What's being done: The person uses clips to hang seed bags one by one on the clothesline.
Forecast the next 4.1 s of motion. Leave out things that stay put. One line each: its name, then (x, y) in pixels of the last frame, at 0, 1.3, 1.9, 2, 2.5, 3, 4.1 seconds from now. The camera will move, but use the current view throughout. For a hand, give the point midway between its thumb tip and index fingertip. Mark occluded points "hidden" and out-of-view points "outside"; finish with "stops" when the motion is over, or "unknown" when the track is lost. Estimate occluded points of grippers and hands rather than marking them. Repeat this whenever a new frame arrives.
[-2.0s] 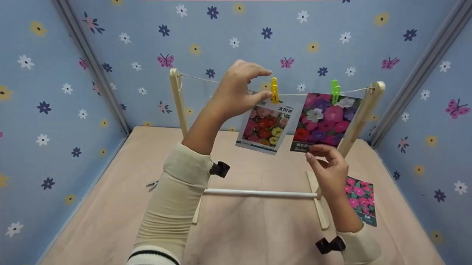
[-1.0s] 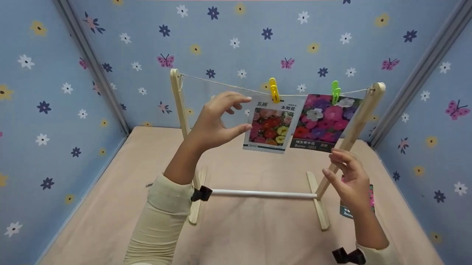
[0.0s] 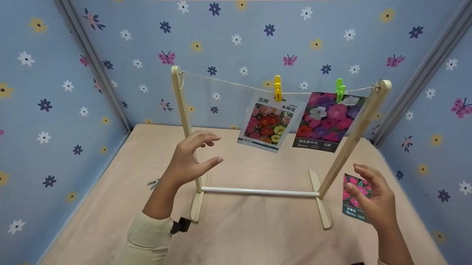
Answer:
gray clothes clip: (153, 183) (153, 183) (153, 183) (153, 183) (153, 183) (157, 183) (176, 195)
left hand: (216, 145) (165, 165) (153, 171) (153, 173) (151, 177) (150, 182) (165, 193)
right hand: (346, 173) (383, 185) (387, 195) (387, 197) (379, 210) (372, 211) (364, 207)

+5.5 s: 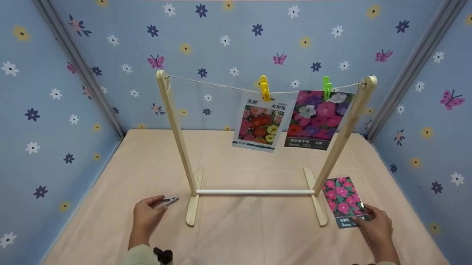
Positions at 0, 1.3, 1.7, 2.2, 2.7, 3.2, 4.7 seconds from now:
pink-flower seed packet with dark green label: (345, 202) (356, 200) (362, 195) (366, 190) (363, 186) (358, 185) (317, 183)
gray clothes clip: (169, 201) (171, 198) (173, 195) (177, 191) (181, 186) (182, 181) (189, 172)
left hand: (161, 198) (161, 195) (164, 192) (167, 189) (171, 184) (172, 179) (179, 170)
right hand: (354, 208) (370, 203) (373, 200) (374, 195) (371, 191) (366, 189) (332, 187)

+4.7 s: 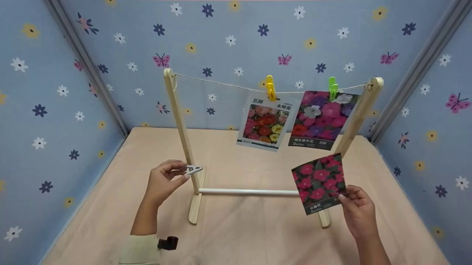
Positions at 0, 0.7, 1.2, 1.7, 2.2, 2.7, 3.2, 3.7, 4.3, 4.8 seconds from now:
pink-flower seed packet with dark green label: (320, 183) (296, 182) (279, 180) (266, 171) (253, 166) (237, 155) (224, 136) (219, 120) (216, 119) (214, 116)
gray clothes clip: (193, 170) (196, 160) (197, 150) (196, 135) (199, 109) (195, 83) (195, 77) (195, 76) (198, 80) (198, 81)
left hand: (183, 168) (186, 156) (188, 146) (187, 132) (189, 106) (182, 78) (184, 68) (185, 67) (189, 70) (189, 72)
right hand: (335, 188) (310, 190) (294, 185) (283, 177) (270, 172) (255, 163) (243, 147) (237, 133) (235, 131) (232, 130)

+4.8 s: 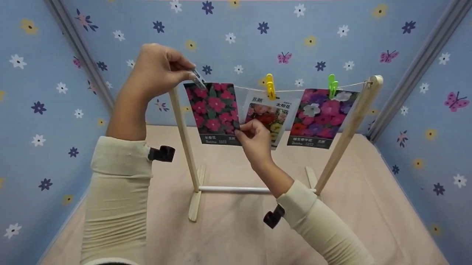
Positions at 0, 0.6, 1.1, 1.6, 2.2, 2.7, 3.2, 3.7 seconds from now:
left hand: (189, 69) (193, 72) (194, 70) (195, 70) (183, 78) (178, 99) (170, 118) unknown
right hand: (232, 128) (228, 130) (230, 136) (236, 146) (253, 149) (265, 156) (280, 167) unknown

